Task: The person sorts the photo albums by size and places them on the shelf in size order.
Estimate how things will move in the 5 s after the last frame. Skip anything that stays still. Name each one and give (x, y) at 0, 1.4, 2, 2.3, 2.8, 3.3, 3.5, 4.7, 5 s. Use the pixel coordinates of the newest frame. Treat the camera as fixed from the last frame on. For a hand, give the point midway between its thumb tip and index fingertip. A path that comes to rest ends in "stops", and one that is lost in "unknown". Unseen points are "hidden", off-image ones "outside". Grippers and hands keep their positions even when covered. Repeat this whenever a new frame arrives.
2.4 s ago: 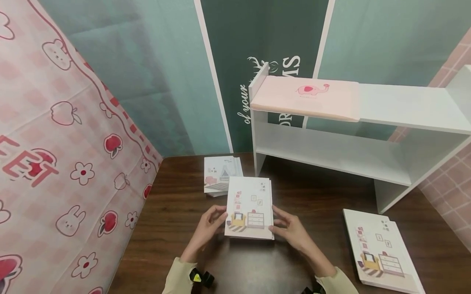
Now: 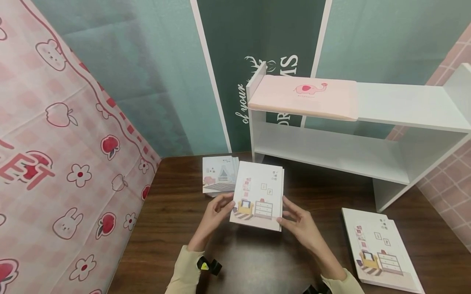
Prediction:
stack of medium albums with yellow furniture cover: (258, 196) (263, 190) (268, 184) (269, 181) (270, 177) (270, 175) (270, 174) (271, 168) (271, 168)
left hand: (238, 201) (243, 194) (247, 187) (248, 184) (250, 180) (250, 177) (249, 175) (257, 180) (260, 185)
right hand: (285, 210) (291, 206) (294, 200) (296, 197) (297, 194) (297, 190) (296, 189) (287, 196) (286, 196)

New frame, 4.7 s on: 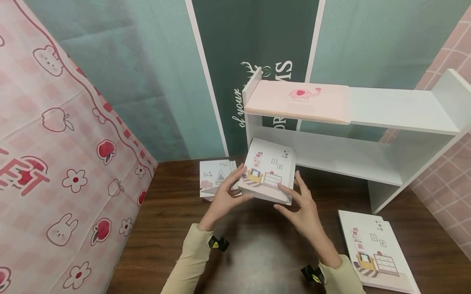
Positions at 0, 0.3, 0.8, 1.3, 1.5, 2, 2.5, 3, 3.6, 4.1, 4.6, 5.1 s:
stack of medium albums with yellow furniture cover: (268, 171) (268, 171) (269, 170) (269, 168) (270, 167) (270, 165) (271, 163) (271, 161) (271, 158) (271, 157) stops
left hand: (253, 183) (257, 187) (258, 189) (260, 189) (260, 188) (261, 186) (261, 184) (261, 181) (261, 176) stops
right hand: (283, 199) (283, 198) (282, 196) (282, 194) (282, 193) (283, 192) (283, 189) (283, 187) (282, 183) (282, 181) unknown

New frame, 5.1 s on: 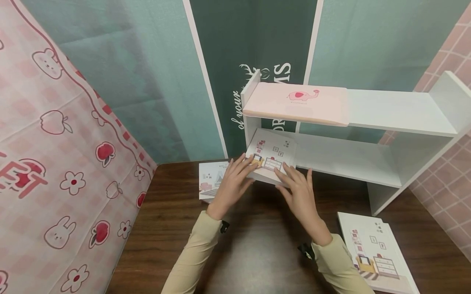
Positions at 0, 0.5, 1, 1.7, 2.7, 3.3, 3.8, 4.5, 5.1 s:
stack of medium albums with yellow furniture cover: (270, 156) (270, 155) (271, 154) (272, 152) (273, 150) (273, 149) stops

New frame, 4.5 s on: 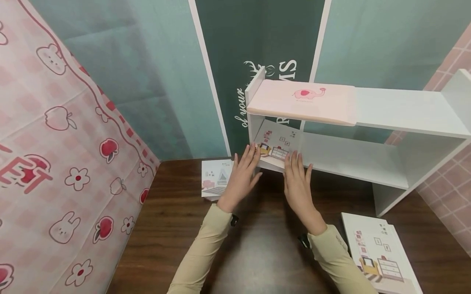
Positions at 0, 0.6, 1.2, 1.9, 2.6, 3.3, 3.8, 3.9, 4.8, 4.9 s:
left hand: (266, 161) (266, 160) (266, 160) (262, 163) (252, 169) (248, 175) (244, 178) (243, 178) (235, 184) (235, 184)
right hand: (292, 165) (290, 164) (289, 163) (286, 165) (270, 174) (264, 181) (261, 183) stops

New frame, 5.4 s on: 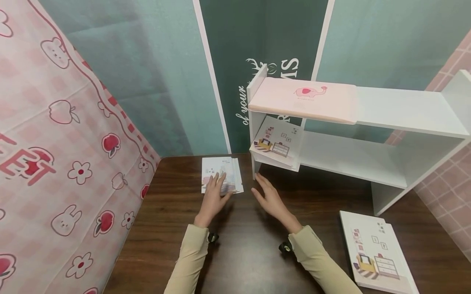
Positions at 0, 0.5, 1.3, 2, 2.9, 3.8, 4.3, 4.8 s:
left hand: (232, 184) (227, 188) (220, 190) (212, 186) (210, 186) (214, 183) (213, 182) (209, 182)
right hand: (259, 184) (257, 186) (254, 188) (253, 188) (251, 186) stops

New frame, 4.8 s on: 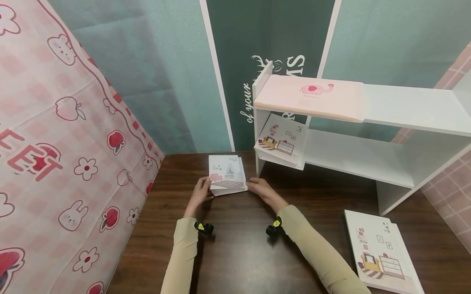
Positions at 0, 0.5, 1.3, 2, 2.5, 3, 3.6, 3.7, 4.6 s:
left hand: (213, 180) (213, 182) (216, 185) (219, 189) (217, 187) (215, 188) (215, 190) stops

